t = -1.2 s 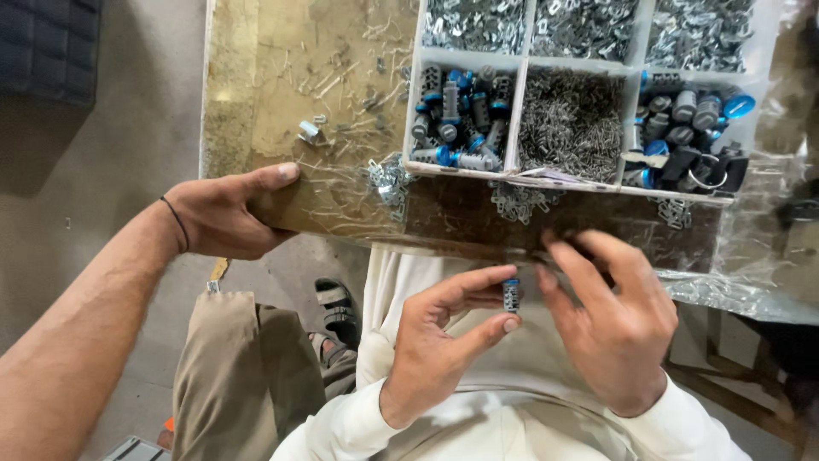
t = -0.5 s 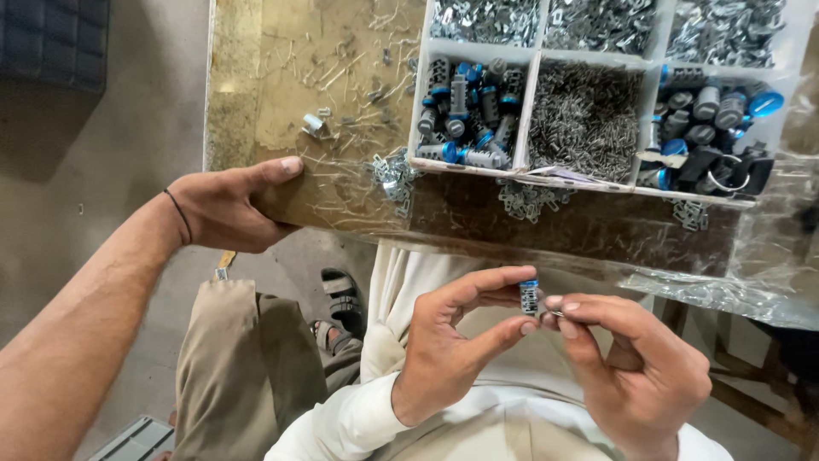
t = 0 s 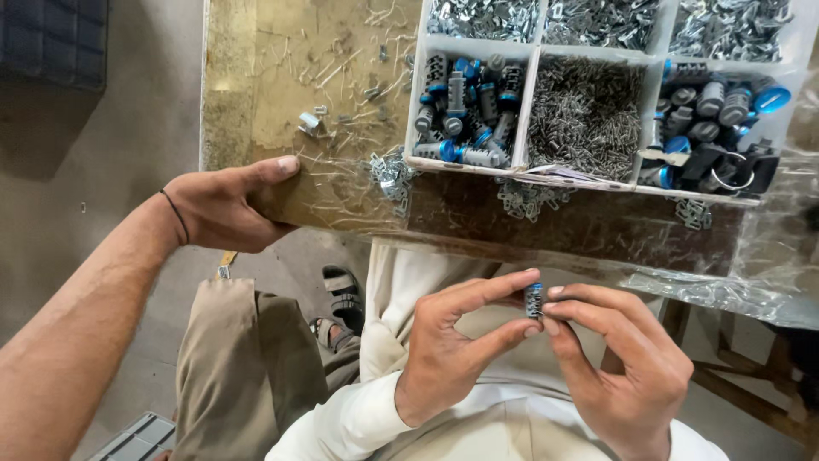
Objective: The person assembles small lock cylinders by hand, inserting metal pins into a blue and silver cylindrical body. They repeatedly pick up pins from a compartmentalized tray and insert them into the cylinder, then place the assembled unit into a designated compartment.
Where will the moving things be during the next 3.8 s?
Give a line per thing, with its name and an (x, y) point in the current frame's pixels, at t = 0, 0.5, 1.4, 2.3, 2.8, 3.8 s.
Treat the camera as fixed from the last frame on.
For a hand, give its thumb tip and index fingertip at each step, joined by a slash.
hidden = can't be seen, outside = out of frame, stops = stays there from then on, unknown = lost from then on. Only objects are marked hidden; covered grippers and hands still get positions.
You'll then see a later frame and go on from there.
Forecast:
blue and silver lock cylinder: (534, 301) (539, 304) (521, 304) (544, 315) (529, 304) (498, 281)
left hand: (535, 332)/(531, 271) (525, 322)/(541, 283) (511, 310)/(521, 290) (532, 312)/(549, 294) (485, 292)/(490, 263) (483, 291)/(485, 260)
right hand: (550, 317)/(560, 303) (551, 314)/(565, 286) (582, 302)/(593, 269) (568, 325)/(568, 299) (591, 319)/(592, 279) (515, 299)/(521, 274)

